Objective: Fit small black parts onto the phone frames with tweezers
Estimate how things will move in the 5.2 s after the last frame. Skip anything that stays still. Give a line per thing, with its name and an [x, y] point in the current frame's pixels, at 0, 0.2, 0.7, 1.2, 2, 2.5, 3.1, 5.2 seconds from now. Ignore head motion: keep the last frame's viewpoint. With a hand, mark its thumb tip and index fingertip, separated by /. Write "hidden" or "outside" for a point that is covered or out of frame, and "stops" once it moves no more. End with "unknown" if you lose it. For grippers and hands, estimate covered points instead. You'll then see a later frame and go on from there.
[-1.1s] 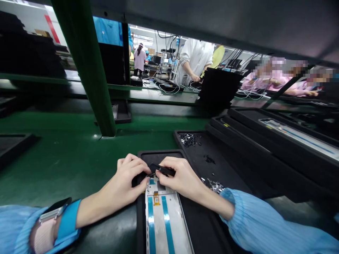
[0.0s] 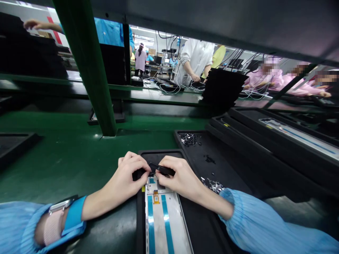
black tweezers: [164, 170] [162, 170] [154, 180] [162, 165] [181, 152] [167, 157] [170, 156] outside
right hand: [160, 174]/[163, 178] [160, 174]/[161, 177] [156, 179]/[156, 178] [159, 172]/[156, 175] [165, 151]/[163, 164] [155, 165]/[158, 166] [157, 163]/[160, 166] outside/[249, 249]

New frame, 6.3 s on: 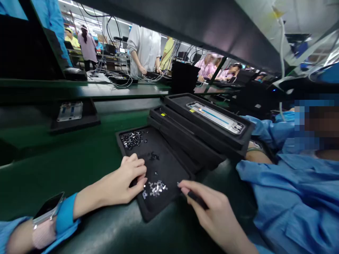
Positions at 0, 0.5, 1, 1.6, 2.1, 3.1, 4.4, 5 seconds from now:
black tweezers: [196, 199] [178, 177] [170, 177] [157, 153] [160, 148] [153, 156] [144, 168] [145, 166]
small black part: hidden hidden hidden [146, 167] [142, 163] [128, 192] [131, 184] [131, 183]
left hand: [144, 176]/[138, 184] [147, 180]/[139, 188] [149, 179]/[141, 186] [145, 166]/[148, 172] [140, 160]/[139, 169] [127, 187]/[124, 203] [130, 184]/[128, 196] [131, 183]/[129, 194]
right hand: [187, 194]/[175, 188] [179, 182]/[184, 184] [180, 183]/[182, 184] [152, 164]/[150, 167] [155, 152]/[153, 153] [137, 178]/[141, 174] [134, 181]/[131, 179] [133, 182]/[134, 178]

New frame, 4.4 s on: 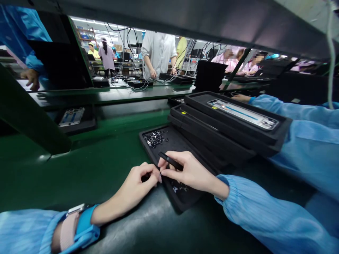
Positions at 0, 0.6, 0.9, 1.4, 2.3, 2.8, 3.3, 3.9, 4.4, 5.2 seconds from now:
black tweezers: [171, 161] [172, 159] [172, 159] [171, 157] [171, 159] [174, 159] [173, 166] [177, 156] [176, 154] [171, 158]
left hand: [159, 174]/[158, 184] [160, 173]/[159, 183] [162, 171]/[159, 183] [162, 174]/[161, 185] [161, 173]/[158, 185] [161, 171]/[158, 184] [162, 170]/[158, 183] [160, 166]/[160, 176] [160, 169]/[166, 172] [162, 174]/[169, 180]
right hand: [163, 171]/[160, 169] [163, 171]/[163, 168] [163, 170]/[162, 167] [161, 173]/[162, 166] [162, 174]/[162, 170] [163, 175]/[160, 171] [164, 172]/[157, 171] [161, 166]/[160, 168] [161, 164]/[162, 165] [160, 169]/[166, 173]

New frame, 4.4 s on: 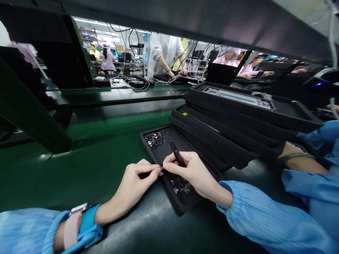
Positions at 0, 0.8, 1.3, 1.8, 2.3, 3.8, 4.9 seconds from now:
black tweezers: [177, 155] [172, 159] [173, 156] [173, 163] [176, 149] [171, 132] [170, 157]
small black part: [162, 168] [163, 172] [162, 169] [162, 175] hidden hidden hidden
left hand: [161, 170]/[166, 173] [163, 175]/[170, 181] [163, 172]/[166, 180] [162, 176]/[162, 187] [160, 172]/[161, 183] [158, 171]/[159, 181] [158, 167]/[155, 172]
right hand: [162, 165]/[163, 166] [161, 170]/[167, 173] [165, 168]/[165, 170] [162, 175]/[165, 179] [172, 153]/[173, 157] [170, 140]/[169, 141] [169, 165]/[167, 167]

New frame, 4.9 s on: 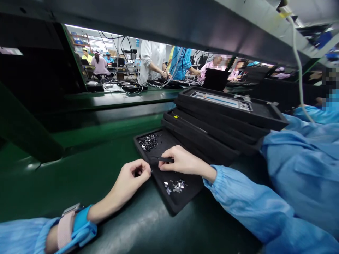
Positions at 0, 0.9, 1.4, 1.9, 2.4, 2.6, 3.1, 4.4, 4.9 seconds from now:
black tweezers: [163, 159] [170, 155] [176, 145] [174, 150] [169, 155] [168, 156] [165, 172] [166, 159] [166, 156]
left hand: [151, 170]/[149, 175] [152, 174]/[149, 177] [152, 172]/[149, 175] [151, 173]/[149, 175] [153, 172]/[150, 176] [155, 173]/[150, 177] [156, 177]/[152, 179] [159, 174]/[157, 178] [160, 174]/[157, 180]
right hand: [163, 167]/[161, 169] [168, 160]/[164, 159] [165, 160]/[167, 160] [162, 167]/[170, 166] [157, 170]/[155, 171] [156, 172]/[154, 172] [160, 177]/[155, 171] [158, 173]/[161, 165] [159, 170]/[162, 163]

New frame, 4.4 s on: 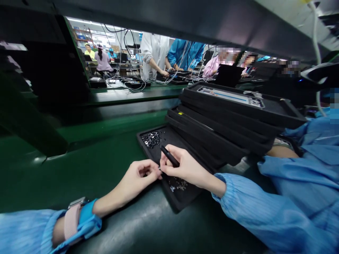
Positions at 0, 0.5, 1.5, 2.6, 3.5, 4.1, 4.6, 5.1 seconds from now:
black tweezers: [169, 156] [170, 153] [176, 135] [160, 135] [162, 138] [160, 139] [166, 132] [162, 147]
small black part: hidden hidden hidden hidden hidden hidden [161, 144] [151, 158]
left hand: [163, 171]/[160, 175] [164, 171]/[160, 177] [161, 165]/[159, 171] [160, 166]/[160, 171] [160, 165]/[159, 171] [161, 166]/[159, 171] [160, 163]/[158, 169] [156, 159]/[157, 162]
right hand: [162, 170]/[165, 162] [163, 167]/[166, 160] [175, 138]/[170, 139] [161, 138]/[162, 140] [161, 141]/[162, 141] [161, 141]/[163, 142] [162, 142]/[163, 146] [150, 159]/[154, 159]

